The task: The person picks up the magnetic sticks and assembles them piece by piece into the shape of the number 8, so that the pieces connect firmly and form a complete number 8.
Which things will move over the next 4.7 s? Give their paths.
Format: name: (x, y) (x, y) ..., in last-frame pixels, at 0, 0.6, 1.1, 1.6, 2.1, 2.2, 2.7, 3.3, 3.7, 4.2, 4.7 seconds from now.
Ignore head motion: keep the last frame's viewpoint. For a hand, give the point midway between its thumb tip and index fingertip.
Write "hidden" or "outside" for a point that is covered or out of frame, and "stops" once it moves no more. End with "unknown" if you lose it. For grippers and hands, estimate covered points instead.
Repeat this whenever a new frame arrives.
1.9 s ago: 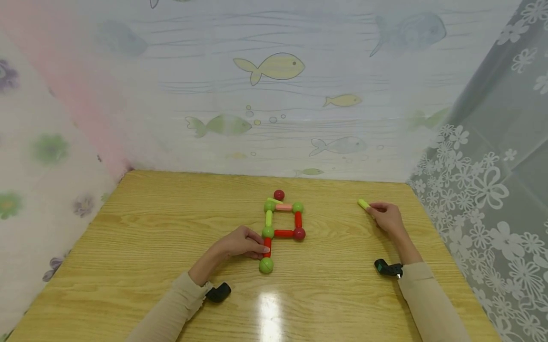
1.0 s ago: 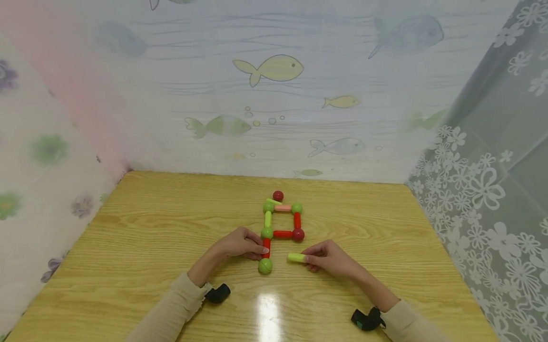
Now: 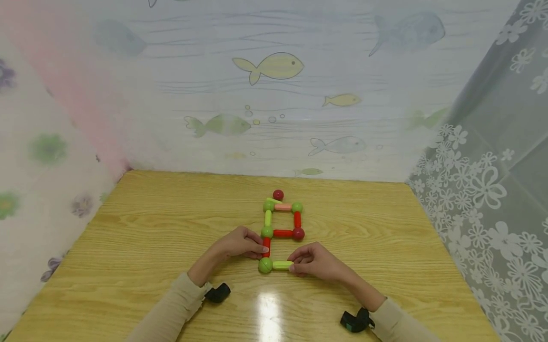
dark red magnetic ball: (278, 195) (278, 195) (278, 195) (278, 195) (278, 195) (278, 195) (278, 195) (279, 195) (279, 194) (286, 190) (303, 193)
right hand: (287, 266) (293, 263) (321, 226) (311, 206) (296, 195) (294, 194) (285, 192) (278, 193) (276, 195) (284, 190) (301, 193)

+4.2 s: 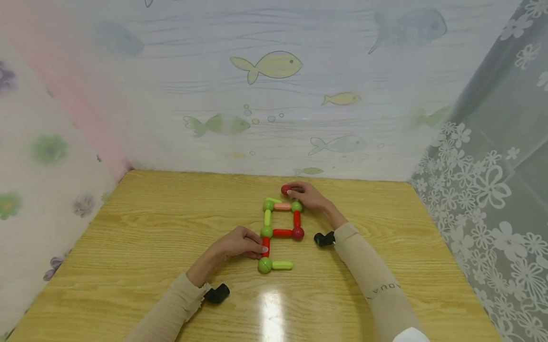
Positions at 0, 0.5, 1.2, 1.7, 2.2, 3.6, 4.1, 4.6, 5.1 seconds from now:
yellow-green magnetic stick: (282, 265) (282, 265) (282, 265) (284, 266) (280, 266) (271, 263) stops
dark red magnetic ball: (286, 190) (303, 193) (312, 221) (307, 246) (299, 248) (288, 259) (288, 262) stops
left hand: (263, 248) (263, 247) (265, 241) (279, 268) (274, 269) (264, 265) stops
right hand: (285, 190) (301, 193) (311, 220) (305, 246) (296, 249) (287, 261) (286, 264) (287, 265) (294, 245)

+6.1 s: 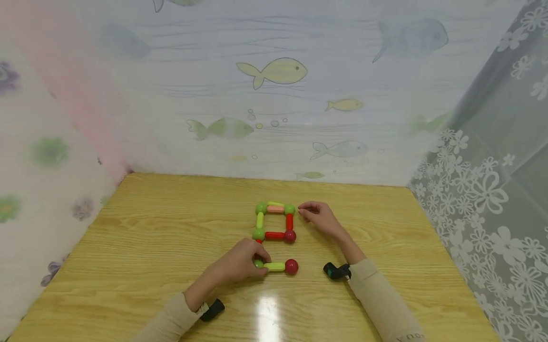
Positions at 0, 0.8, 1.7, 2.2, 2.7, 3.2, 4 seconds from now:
yellow-green magnetic stick: (274, 267) (274, 267) (275, 268) (274, 267) (274, 260) (274, 255) (275, 252)
dark red magnetic ball: (291, 266) (291, 267) (292, 268) (291, 267) (291, 260) (290, 254) (291, 253)
yellow-green magnetic stick: (276, 203) (276, 203) (284, 202) (286, 200) (292, 197) (302, 209) (306, 245)
magnetic stick-and-ball frame: (272, 236) (272, 236) (273, 237) (273, 236) (273, 229) (272, 225) (272, 225)
left hand: (267, 269) (267, 269) (268, 270) (268, 269) (267, 261) (267, 256) (267, 254)
right hand: (297, 210) (280, 202) (287, 199) (288, 200) (295, 197) (303, 210) (308, 244)

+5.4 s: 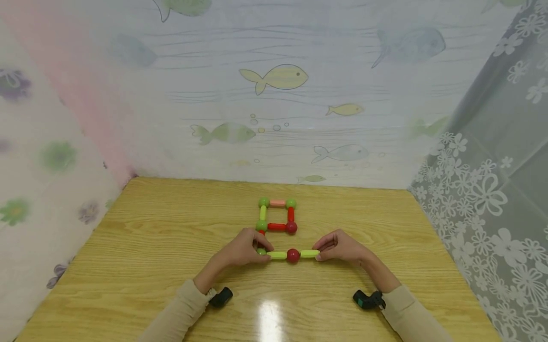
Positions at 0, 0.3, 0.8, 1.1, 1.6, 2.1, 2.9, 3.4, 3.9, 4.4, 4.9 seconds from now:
yellow-green magnetic stick: (310, 253) (310, 254) (310, 254) (310, 254) (310, 254) (309, 255) (308, 250) (303, 242) (295, 240) stops
right hand: (313, 254) (313, 255) (313, 255) (313, 254) (313, 254) (313, 255) (309, 247) (302, 237) (293, 238) stops

